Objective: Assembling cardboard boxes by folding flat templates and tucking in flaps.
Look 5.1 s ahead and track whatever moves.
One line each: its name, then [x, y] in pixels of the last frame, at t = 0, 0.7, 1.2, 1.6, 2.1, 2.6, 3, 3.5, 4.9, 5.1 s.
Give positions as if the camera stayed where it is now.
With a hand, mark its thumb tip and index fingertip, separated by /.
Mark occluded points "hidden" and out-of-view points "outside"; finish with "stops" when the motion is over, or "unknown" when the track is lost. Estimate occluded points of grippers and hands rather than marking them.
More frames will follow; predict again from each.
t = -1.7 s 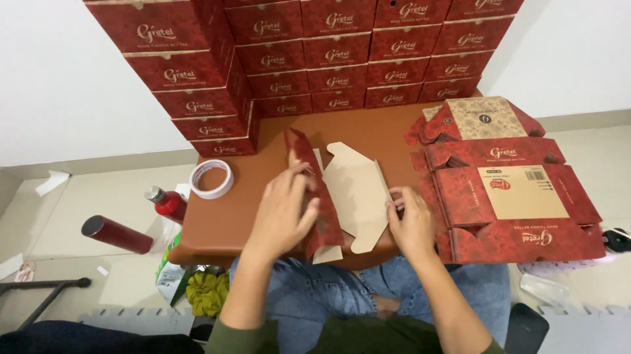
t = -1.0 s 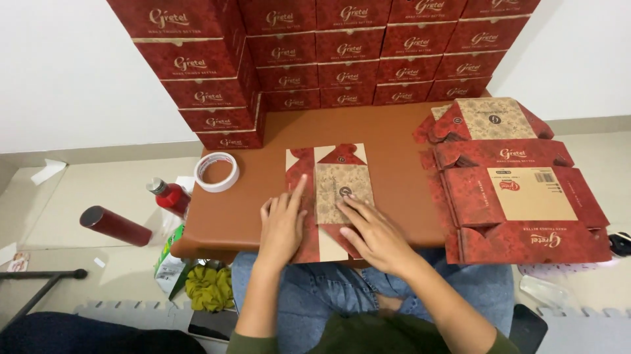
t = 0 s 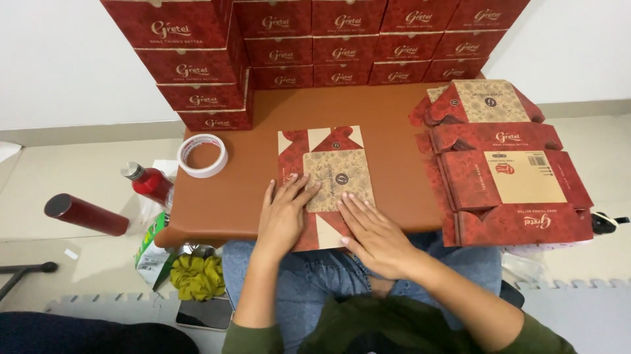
red and tan Gretel cardboard box: [325, 188] [326, 187] [340, 166] [341, 152] [359, 154] [362, 159] [355, 158] [358, 154] [343, 156] [341, 155]
left hand: [299, 199]/[320, 185] [300, 197]/[293, 164] [321, 214]/[324, 191] [344, 204]/[345, 169] [339, 211]/[344, 207] [359, 232]/[351, 219] [382, 225]/[371, 173] [386, 222]/[370, 167] [379, 218]/[369, 179] [380, 217]/[368, 179]
right hand: [342, 241]/[338, 203] [319, 180]/[335, 136] [396, 134]/[397, 126] [394, 162]/[381, 135] [412, 196]/[399, 184] [397, 232]/[383, 210] [384, 222]/[401, 205] [391, 216]/[398, 191] [375, 164]/[384, 144] [369, 163]/[376, 138]

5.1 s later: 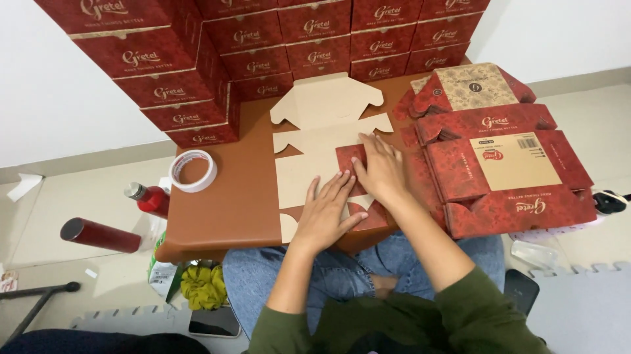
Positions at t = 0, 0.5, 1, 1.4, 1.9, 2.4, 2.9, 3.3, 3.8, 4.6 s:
left hand: [366, 216]/[353, 179] [366, 216]/[352, 180] [366, 217]/[353, 180] [367, 215]/[353, 178] [366, 216]/[353, 177] [366, 215]/[352, 178] [352, 209]/[345, 178] [338, 244]/[307, 201] [341, 248]/[333, 221] [319, 237]/[294, 219]
right hand: [355, 162]/[361, 136] [357, 142]/[350, 122] [351, 138]/[352, 121] [345, 137]/[343, 115] [329, 110]/[343, 92] [327, 111]/[342, 90] [352, 176]/[359, 147] [362, 227]/[366, 191] [361, 226]/[354, 195] [360, 229]/[350, 207]

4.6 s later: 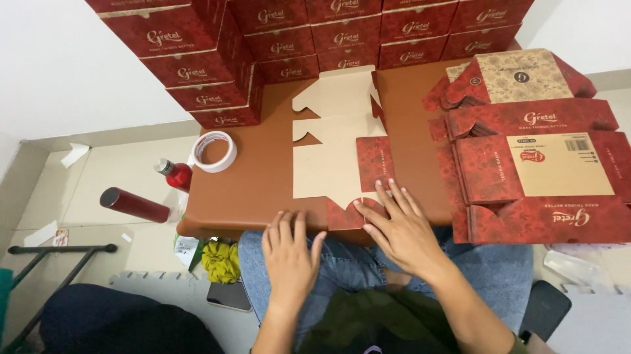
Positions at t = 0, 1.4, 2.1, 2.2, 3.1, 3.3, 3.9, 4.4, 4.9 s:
red and tan Gretel cardboard box: [340, 148] [349, 146] [351, 145] [351, 144] [351, 144] [351, 144] [353, 144] [353, 141] [362, 151]
left hand: [324, 232]/[300, 211] [337, 170]/[332, 151] [344, 160]/[319, 132] [343, 161]/[318, 136] [345, 140]/[331, 118] [348, 148]/[331, 129] [341, 127]/[324, 99] [336, 96]/[334, 81] [331, 114]/[323, 99]
right hand: [367, 227]/[360, 203] [367, 216]/[351, 188] [364, 217]/[352, 189] [363, 216]/[351, 189] [362, 216]/[351, 188] [362, 216]/[351, 189] [364, 215]/[352, 186] [364, 216]/[353, 185] [406, 214]/[389, 191]

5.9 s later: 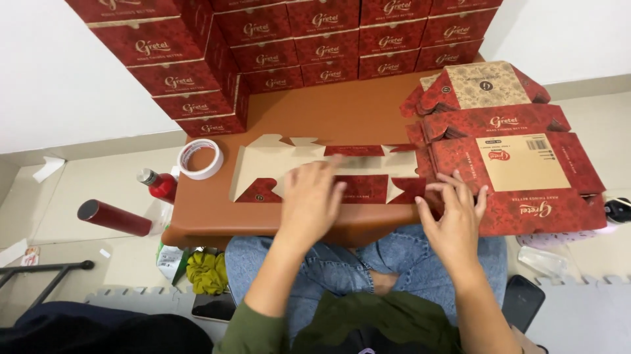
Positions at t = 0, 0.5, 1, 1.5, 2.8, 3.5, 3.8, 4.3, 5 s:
red and tan Gretel cardboard box: [333, 174] [326, 171] [319, 171] [328, 172] [333, 156] [336, 155] [336, 155] [337, 154] [330, 151]
left hand: [344, 185]/[340, 159] [355, 185]/[358, 184] [355, 193]/[357, 193] [361, 212]/[363, 221] [297, 215]/[295, 218] [309, 202]/[304, 203] [314, 200]/[308, 203] [322, 195]/[317, 192] [322, 195]/[318, 194]
right hand: [415, 201]/[427, 192] [395, 195]/[395, 196] [378, 194]/[375, 197] [427, 181]/[412, 175] [337, 191]/[334, 188] [338, 189]/[335, 188] [336, 195]/[331, 187] [386, 162]/[377, 141] [352, 169]/[350, 172]

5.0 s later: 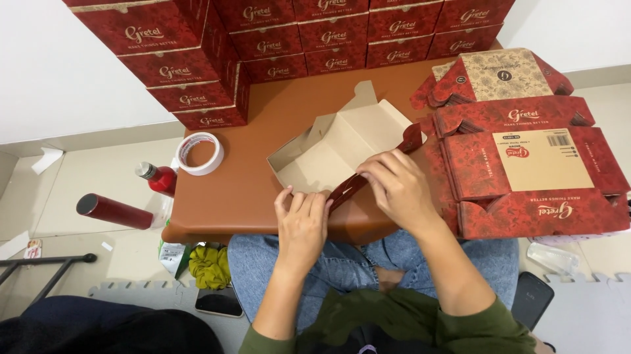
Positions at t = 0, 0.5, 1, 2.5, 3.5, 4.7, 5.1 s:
red and tan Gretel cardboard box: [340, 149] [334, 147] [353, 158] [356, 164] [350, 171] [353, 182] [354, 179]
left hand: [331, 197]/[327, 196] [347, 211]/[338, 193] [325, 202]/[329, 181] [343, 215]/[339, 210] [298, 153]/[284, 123] [302, 172]/[301, 138] [309, 186]/[308, 142]
right hand: [364, 169]/[361, 172] [358, 186]/[350, 192] [351, 226]/[351, 195] [390, 204]/[388, 200] [406, 143]/[415, 108] [392, 177]/[388, 141] [398, 186]/[391, 144]

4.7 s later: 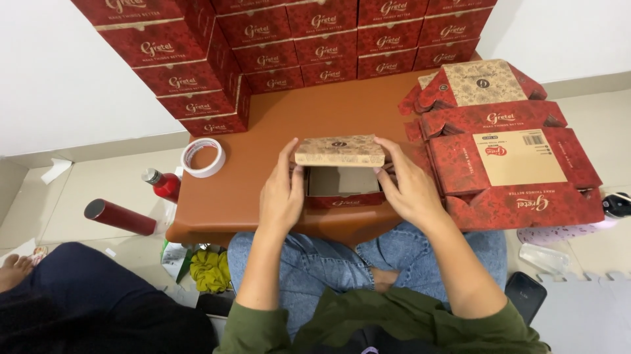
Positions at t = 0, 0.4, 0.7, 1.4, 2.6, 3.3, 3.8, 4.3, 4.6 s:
red and tan Gretel cardboard box: [341, 172] [342, 169] [343, 169] [340, 168] [269, 100] [287, 98] stops
left hand: [297, 168]/[296, 138] [304, 181]/[303, 142] [301, 194]/[306, 159] [319, 196]/[318, 190] [247, 120]/[246, 114] [361, 224]/[357, 193] [449, 196]/[440, 158] [452, 205]/[443, 160] [453, 205]/[442, 159]
right hand: [380, 172]/[375, 140] [385, 180]/[378, 142] [396, 184]/[387, 157] [382, 188]/[374, 186] [303, 143]/[291, 110] [368, 227]/[372, 193] [445, 222]/[471, 193] [448, 223]/[470, 197] [476, 220]/[477, 197]

